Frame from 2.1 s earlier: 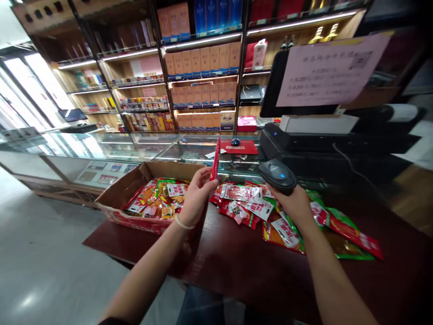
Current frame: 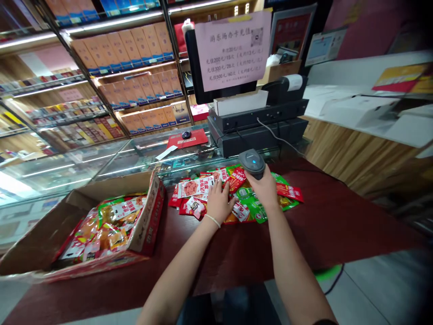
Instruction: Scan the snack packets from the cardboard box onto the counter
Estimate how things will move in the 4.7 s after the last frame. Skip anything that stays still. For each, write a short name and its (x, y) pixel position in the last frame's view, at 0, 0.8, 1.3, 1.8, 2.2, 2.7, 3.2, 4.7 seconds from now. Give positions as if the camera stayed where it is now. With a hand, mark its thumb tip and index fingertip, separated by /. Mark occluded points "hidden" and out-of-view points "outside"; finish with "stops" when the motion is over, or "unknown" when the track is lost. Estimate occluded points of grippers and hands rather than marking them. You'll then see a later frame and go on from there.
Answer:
black handheld barcode scanner: (252, 163) (168, 187) (151, 193) (161, 191) (182, 184) (231, 193) (255, 188) (178, 190)
white and red snack packet: hidden hidden (141, 204) (117, 195) (142, 187) (199, 194) (208, 185) (230, 176)
left hand: (238, 199)/(230, 183) (116, 209)/(120, 200) (134, 216)/(135, 211) (104, 208)/(107, 210) (129, 200)/(131, 196) (190, 205)/(190, 200) (196, 195)/(200, 187) (124, 206)/(127, 201)
right hand: (245, 172)/(252, 167) (163, 200)/(168, 187) (147, 203)/(151, 192) (156, 202)/(161, 188) (175, 196)/(182, 180) (225, 206)/(228, 192) (247, 197)/(252, 192) (172, 205)/(177, 193)

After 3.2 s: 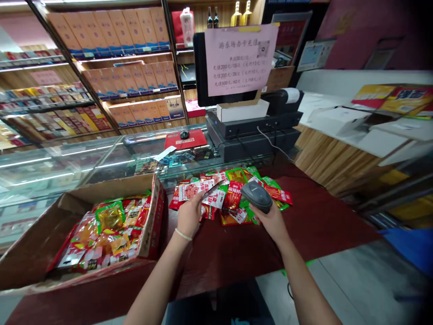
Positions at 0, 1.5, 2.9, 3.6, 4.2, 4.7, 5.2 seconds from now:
black handheld barcode scanner: (257, 196) (186, 198) (190, 198) (221, 193) (234, 210) (269, 200) (308, 206)
white and red snack packet: (211, 190) (231, 181) stops
red snack packet: hidden (145, 214) (134, 186) (176, 183) (196, 192) (217, 184) (266, 189)
left hand: (201, 201)/(204, 192) (129, 213)/(131, 207) (122, 194)/(131, 195) (171, 195)/(176, 190) (205, 195)/(199, 195) (215, 191)/(217, 188) (265, 201)/(263, 192)
right hand: (250, 204)/(253, 199) (181, 213)/(184, 200) (183, 211)/(187, 196) (214, 205)/(217, 195) (233, 222)/(234, 207) (261, 208)/(265, 200) (298, 211)/(301, 208)

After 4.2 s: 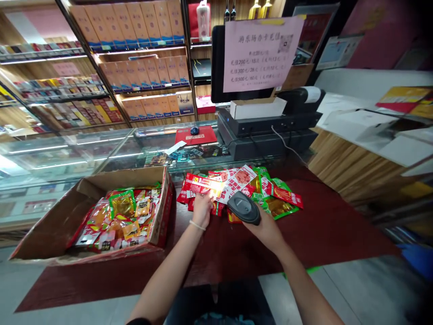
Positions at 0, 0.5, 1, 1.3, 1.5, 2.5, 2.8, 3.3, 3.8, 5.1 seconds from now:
black handheld barcode scanner: (244, 208) (280, 201) (321, 210) (322, 212) (316, 208) (167, 189) (165, 189) (173, 188) (198, 183) (284, 199)
red snack packet: (205, 187) (226, 181) (276, 190) (278, 190) (272, 190) stops
green-edged snack packet: (122, 205) (122, 205) (122, 205) (122, 205) (122, 205) (122, 205) (126, 203) (120, 181) (141, 187) (224, 186)
left hand: (215, 190)/(208, 190) (225, 187)/(226, 185) (275, 202)/(273, 192) (276, 205)/(276, 192) (265, 201)/(268, 192) (115, 205)/(108, 209) (124, 209)/(111, 213) (107, 179)/(102, 184) (144, 180)/(147, 181) (218, 184)/(215, 184)
right hand: (242, 219)/(243, 204) (271, 208)/(276, 201) (310, 215)/(313, 212) (310, 216)/(314, 214) (304, 214)/(307, 215) (161, 201)/(166, 189) (159, 201)/(163, 190) (168, 201)/(171, 187) (191, 195)/(195, 182) (274, 207)/(277, 206)

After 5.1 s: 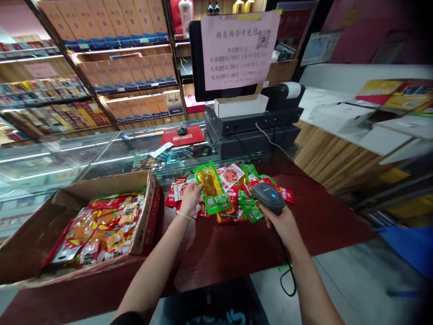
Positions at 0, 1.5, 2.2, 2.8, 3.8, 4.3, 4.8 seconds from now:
black handheld barcode scanner: (268, 197) (184, 191) (124, 194) (123, 190) (161, 190) (213, 194) (214, 204)
green-edged snack packet: (211, 187) (226, 176) stops
red snack packet: hidden hidden hidden (106, 209) (104, 200) (171, 191) (178, 194)
left hand: (204, 185)/(200, 186) (115, 203)/(117, 198) (95, 212)/(90, 206) (94, 200)/(91, 207) (87, 205)/(94, 201) (174, 196)/(169, 197) (180, 199)/(176, 200)
right hand: (258, 205)/(262, 203) (177, 205)/(181, 196) (119, 207)/(126, 198) (120, 203)/(126, 194) (154, 204)/(160, 193) (207, 206)/(211, 196) (209, 215)/(211, 205)

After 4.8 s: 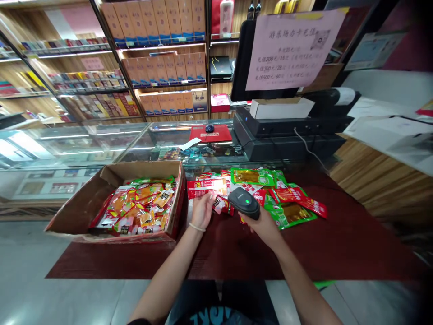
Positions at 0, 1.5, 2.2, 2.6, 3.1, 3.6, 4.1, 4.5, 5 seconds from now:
black handheld barcode scanner: (244, 202) (209, 183) (179, 177) (187, 176) (190, 179) (217, 176) (251, 191) (251, 195) (277, 195)
red snack packet: (208, 187) (221, 179) (221, 179) (221, 179) (221, 179) (221, 179) hidden hidden hidden
green-edged snack packet: hidden hidden (163, 182) (154, 178) (143, 174) (158, 182) (207, 197) (211, 198) (222, 183)
left hand: (211, 192)/(206, 192) (160, 195)/(161, 188) (155, 186)/(160, 181) (150, 181)/(147, 181) (135, 172)/(139, 173) (169, 176)/(167, 177) (217, 194)/(218, 195) (220, 194)/(221, 196) (220, 180)/(218, 181)
right hand: (240, 212)/(241, 203) (203, 196)/(207, 193) (175, 186)/(180, 183) (182, 185)/(187, 181) (185, 190)/(190, 186) (209, 186)/(214, 186) (246, 201)/(247, 187) (248, 207)/(247, 192) (269, 204)/(272, 204)

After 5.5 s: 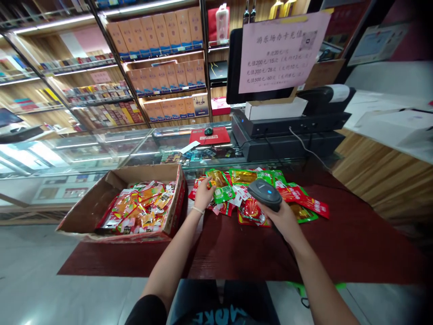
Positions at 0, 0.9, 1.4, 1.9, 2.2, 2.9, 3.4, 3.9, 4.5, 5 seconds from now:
black handheld barcode scanner: (265, 194) (170, 189) (182, 186) (220, 199) (249, 220) (242, 237) (250, 231) (240, 213) (183, 192) (171, 192)
orange and red snack packet: hidden hidden (153, 191) (162, 183) (193, 198) (205, 206) (204, 215) (200, 215) (193, 220) (193, 220)
left hand: (216, 186)/(214, 177) (139, 194)/(143, 188) (151, 196)/(149, 194) (160, 191)/(161, 185) (196, 206)/(193, 198) (206, 212)/(200, 204) (198, 220)/(202, 212) (207, 227)/(212, 222) (140, 196)/(142, 190) (149, 208)/(146, 204)
right hand: (258, 203)/(261, 200) (165, 200)/(171, 199) (177, 196)/(183, 191) (214, 212)/(218, 201) (242, 234)/(247, 216) (243, 253)/(242, 232) (246, 242)/(247, 225) (235, 226)/(237, 211) (180, 206)/(182, 197) (167, 204)/(170, 197)

